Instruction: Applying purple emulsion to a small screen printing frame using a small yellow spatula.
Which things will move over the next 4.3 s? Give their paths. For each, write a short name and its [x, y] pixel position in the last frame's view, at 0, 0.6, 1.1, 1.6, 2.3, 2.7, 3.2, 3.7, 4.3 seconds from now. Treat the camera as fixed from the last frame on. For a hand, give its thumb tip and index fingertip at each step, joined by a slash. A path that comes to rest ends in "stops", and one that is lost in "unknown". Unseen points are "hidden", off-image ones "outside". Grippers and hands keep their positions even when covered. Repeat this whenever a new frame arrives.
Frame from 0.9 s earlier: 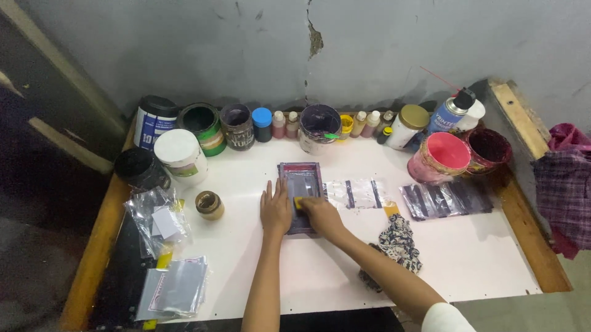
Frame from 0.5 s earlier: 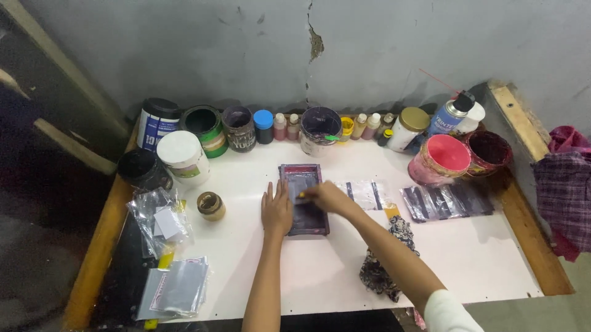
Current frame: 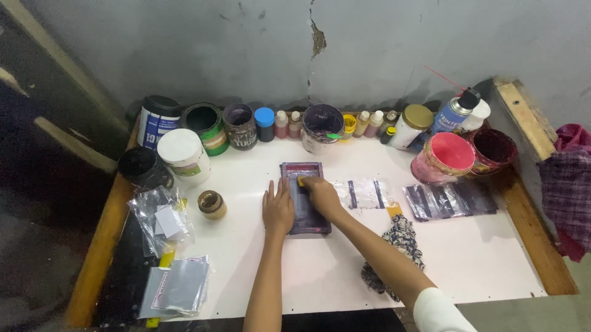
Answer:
small yellow spatula: [302, 182] [304, 209] [302, 182] [302, 218] [301, 181] [303, 215] [302, 180] [301, 199] [305, 201]
right hand: [306, 184]/[299, 181] [311, 211]/[304, 207] [305, 184]/[299, 182] [308, 222]/[301, 219] [305, 183]/[301, 182] [310, 216]/[302, 214] [306, 181]/[299, 179] [306, 203]/[299, 201] [311, 203]/[305, 202]

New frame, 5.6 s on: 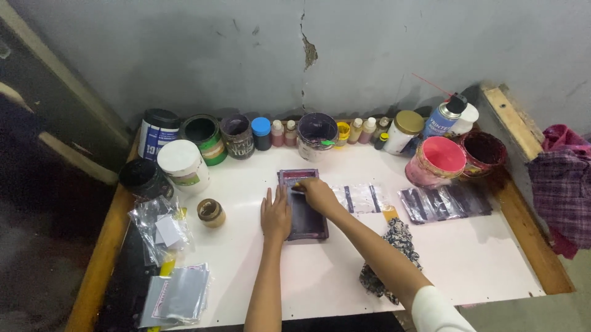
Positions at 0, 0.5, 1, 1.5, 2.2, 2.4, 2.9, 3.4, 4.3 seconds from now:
small screen printing frame: [302, 206] [302, 206] [302, 206] [302, 206] [303, 203] [302, 202] [296, 200] [276, 216] [238, 234]
small yellow spatula: [297, 186] [296, 199] [297, 228] [304, 232] [303, 231] [300, 230] [295, 230] [280, 253] [258, 266]
left hand: [286, 205]/[285, 187] [285, 205]/[284, 187] [286, 205]/[285, 188] [284, 201]/[273, 186] [285, 210]/[281, 208] [283, 210]/[280, 208] [277, 211]/[274, 208] [258, 234]/[253, 226] [229, 257]/[216, 251]
right hand: [302, 187]/[299, 187] [300, 200]/[294, 200] [306, 229]/[299, 229] [339, 226]/[342, 210] [374, 219]/[386, 210] [374, 219]/[387, 210] [376, 219]/[388, 209] [368, 223]/[372, 207] [272, 259]/[270, 238]

